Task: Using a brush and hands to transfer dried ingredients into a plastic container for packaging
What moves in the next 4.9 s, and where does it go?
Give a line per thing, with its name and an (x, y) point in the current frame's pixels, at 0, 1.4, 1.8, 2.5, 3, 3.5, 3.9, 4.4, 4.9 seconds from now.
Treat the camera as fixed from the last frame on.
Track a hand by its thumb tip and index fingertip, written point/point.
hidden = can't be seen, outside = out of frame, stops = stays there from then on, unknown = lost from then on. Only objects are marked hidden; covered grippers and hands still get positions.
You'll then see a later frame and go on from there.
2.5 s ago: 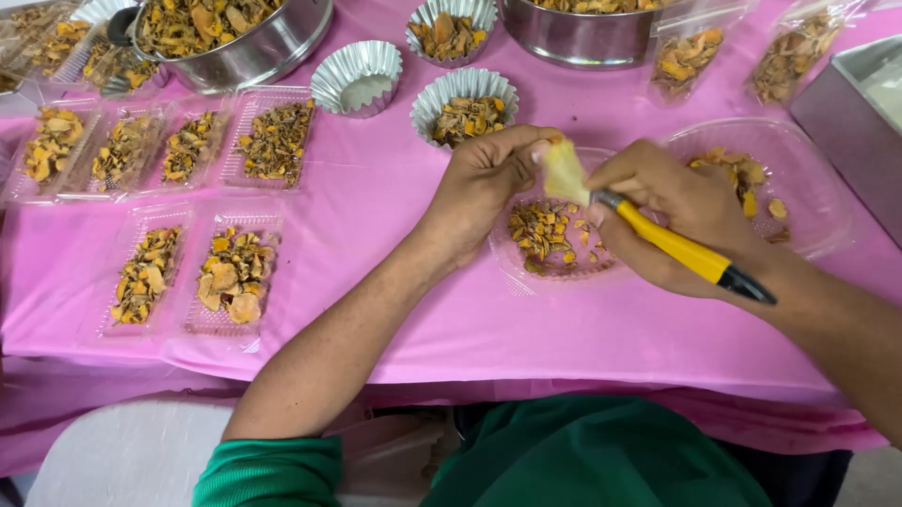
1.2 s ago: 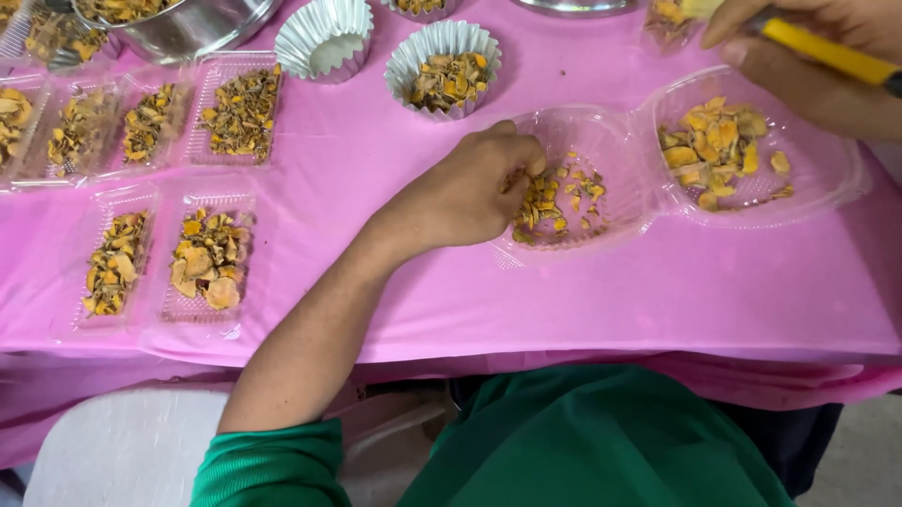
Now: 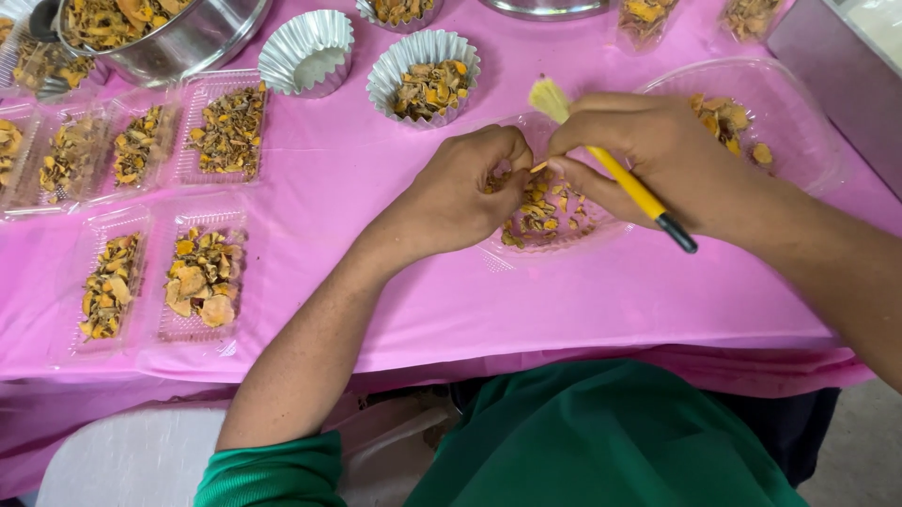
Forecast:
yellow-handled brush: (615, 169) (593, 167) (655, 145) (614, 155) (733, 32) (576, 192) (556, 184) (528, 182) (523, 175)
thin dried turmeric sliver: (538, 166) (536, 145) (533, 136) (554, 142) hidden hidden hidden hidden hidden
left hand: (512, 183)/(517, 189) (527, 162)/(499, 182) (504, 158)/(495, 177) (536, 156)/(541, 177) (497, 161)/(516, 164) (492, 159)/(507, 165) (481, 158)/(505, 150) (470, 151)/(494, 133) (479, 139)/(493, 127)
right hand: (554, 161)/(557, 162) (545, 157)/(527, 135) (597, 127)/(576, 95) (557, 151)/(550, 138) (716, 41)/(665, 42) (538, 228)/(534, 206) (563, 188)/(526, 183) (557, 189)/(529, 194) (551, 185)/(506, 189)

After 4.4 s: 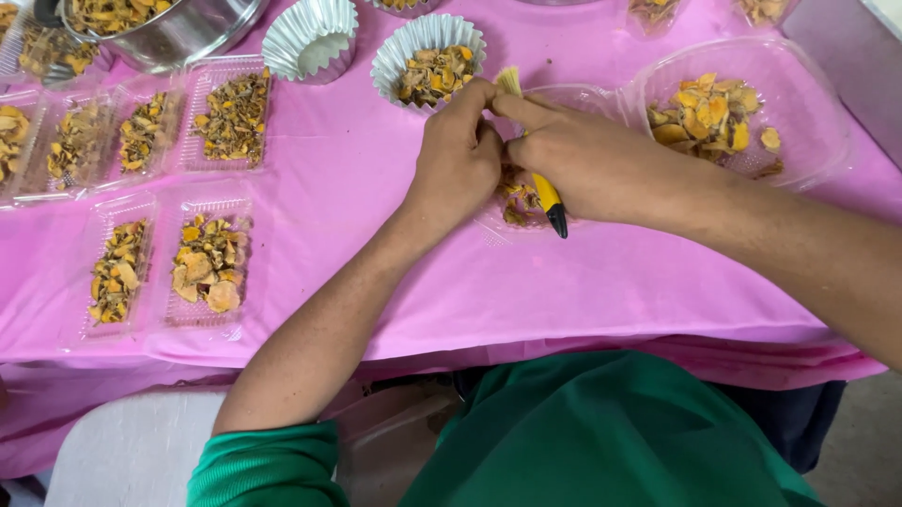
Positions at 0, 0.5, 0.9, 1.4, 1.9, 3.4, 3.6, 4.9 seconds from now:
yellow-handled brush: (537, 169) (533, 161) (558, 162) (601, 110) (604, 111) (625, 164) (604, 155) (599, 122)
small dried turmeric piece: hidden hidden hidden (543, 130) (543, 124) (515, 99) (518, 101) (537, 115)
left hand: (479, 136)/(504, 118) (488, 123)/(503, 112) (482, 68)/(499, 70) (530, 128)/(533, 141) (538, 135)/(544, 142) (516, 119)/(496, 126) (520, 115)/(499, 124) (523, 129)/(518, 136)
right hand: (567, 176)/(538, 181) (561, 172)/(515, 176) (581, 179)/(523, 161) (551, 135)/(548, 128) (549, 127)/(552, 120) (577, 126)/(567, 144) (566, 122)/(555, 131) (551, 109)/(542, 111)

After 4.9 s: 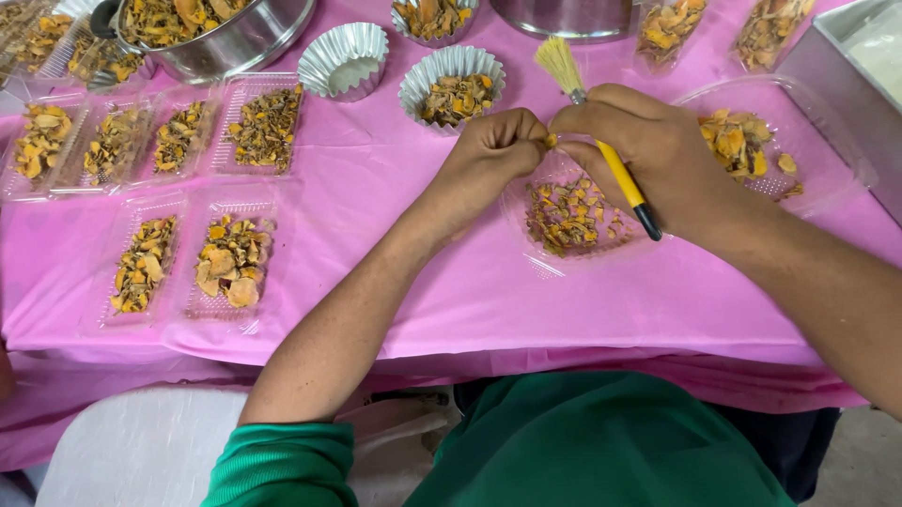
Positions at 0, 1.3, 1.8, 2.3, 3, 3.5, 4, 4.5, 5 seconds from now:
yellow-handled brush: (606, 149) (663, 155) (623, 146) (614, 176) (603, 208) (636, 156) (619, 153) (636, 148) (638, 191)
small dried turmeric piece: (551, 141) (538, 120) hidden hidden hidden hidden hidden hidden hidden
round dried turmeric slice: hidden hidden hidden hidden hidden (574, 177) (565, 151) (544, 135) (527, 121)
left hand: (537, 153)/(533, 159) (534, 125)/(512, 152) (553, 152)/(556, 171) (526, 153)/(537, 153) (526, 161)/(535, 166) (558, 182)/(568, 183) (556, 161)/(544, 172) (536, 160)/(510, 159) (519, 141)/(491, 146)
right hand: (563, 136)/(556, 137) (609, 139)/(594, 120) (570, 139)/(574, 139) unknown

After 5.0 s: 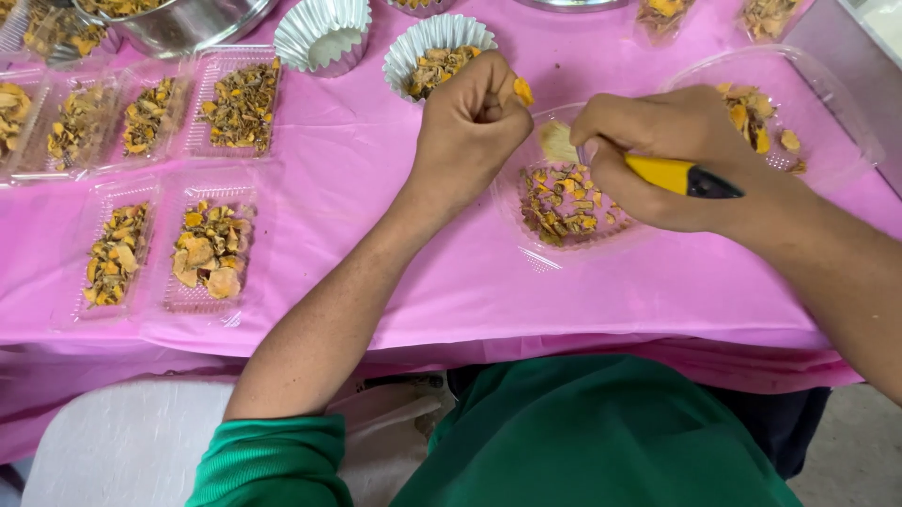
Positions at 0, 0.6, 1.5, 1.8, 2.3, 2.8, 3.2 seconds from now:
yellow-handled brush: (643, 168) (656, 145) (623, 122) (638, 119) (637, 120) (624, 126) (631, 125)
round dried turmeric slice: (523, 92) (528, 104) (566, 109) (569, 106) (570, 109) (559, 125) (562, 121)
left hand: (514, 114)/(483, 120) (523, 118)/(495, 124) (557, 113)/(542, 132) (557, 119)/(562, 134) (553, 118)/(557, 133) (551, 130)/(544, 147) (558, 132)/(550, 149)
right hand: (601, 138)/(584, 150) (611, 109)/(599, 107) (570, 103)/(573, 106) (575, 108)/(580, 99) (582, 105)/(582, 108) (570, 123)/(576, 118) (570, 122)/(580, 116)

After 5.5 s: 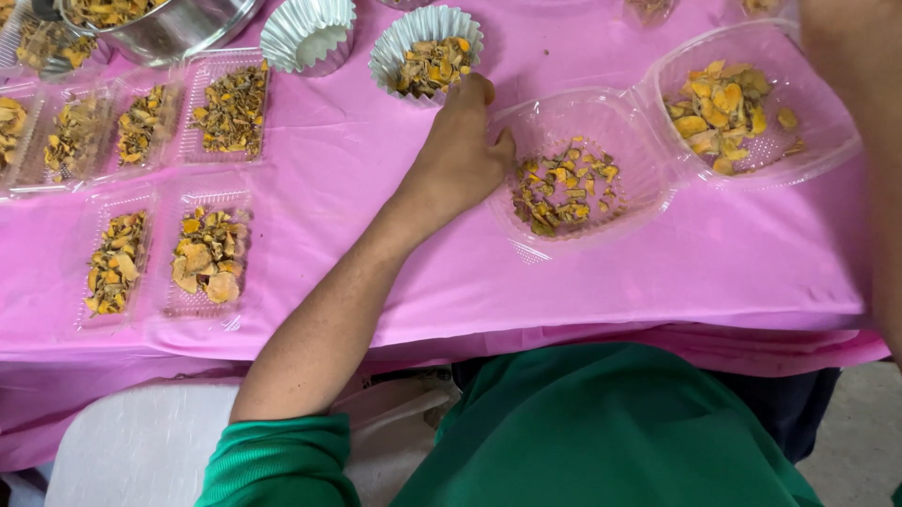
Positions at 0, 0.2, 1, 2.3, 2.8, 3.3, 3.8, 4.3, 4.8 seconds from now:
yellow-handled brush: hidden (870, 9) (580, 140) (590, 146) (577, 184) (559, 189) (542, 187) (529, 187) (591, 114)
left hand: (503, 135)/(496, 115) (492, 136)/(495, 130) (489, 125)/(492, 114) (524, 151)/(510, 171) (518, 155)/(516, 169) (511, 157)/(515, 167) (509, 168)/(508, 161) (499, 151)/(512, 143) (521, 120)/(534, 132)

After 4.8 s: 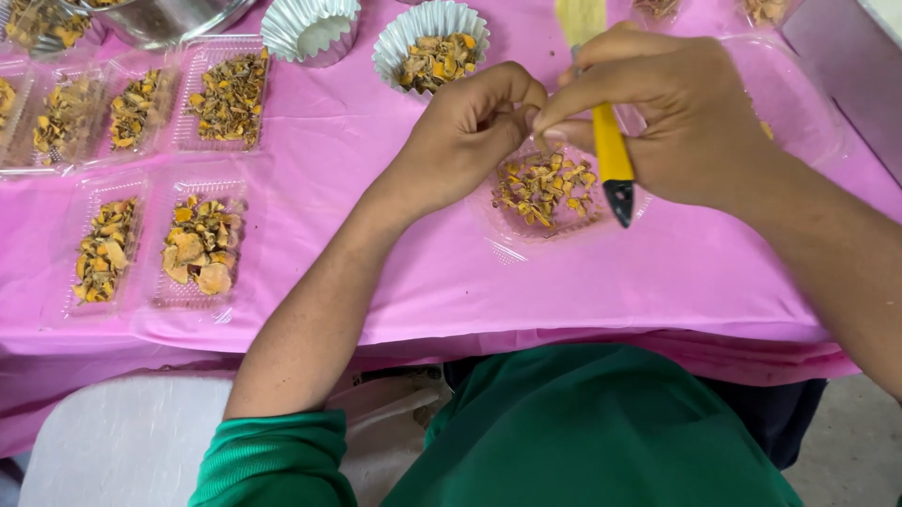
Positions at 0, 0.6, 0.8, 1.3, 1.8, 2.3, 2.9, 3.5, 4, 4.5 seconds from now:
yellow-handled brush: (602, 113) (599, 114) (616, 94) (599, 110) (658, 112) (700, 110) (610, 118) (635, 110) (744, 56) (713, 87)
small brownish dried root piece: (541, 141) (545, 126) (541, 110) (548, 102) (519, 85) (525, 83) (538, 98) (560, 123) (541, 110) (536, 98)
left hand: (530, 116)/(543, 128) (542, 125)/(550, 134) (531, 101)/(529, 124) (533, 105)/(534, 118) (509, 115)/(503, 115) (511, 101)/(507, 108) (524, 108)/(506, 127) (552, 135)/(547, 151) (514, 136)/(507, 144) (524, 112)/(521, 129)
right hand: (549, 135)/(544, 113) (549, 114)/(555, 108) (568, 96)/(566, 88) (542, 120)/(557, 124) (583, 93)/(580, 66) (635, 89)/(602, 80) (548, 109)/(557, 99) (577, 104)/(580, 120) (672, 35)/(645, 14) (627, 67)/(609, 73)

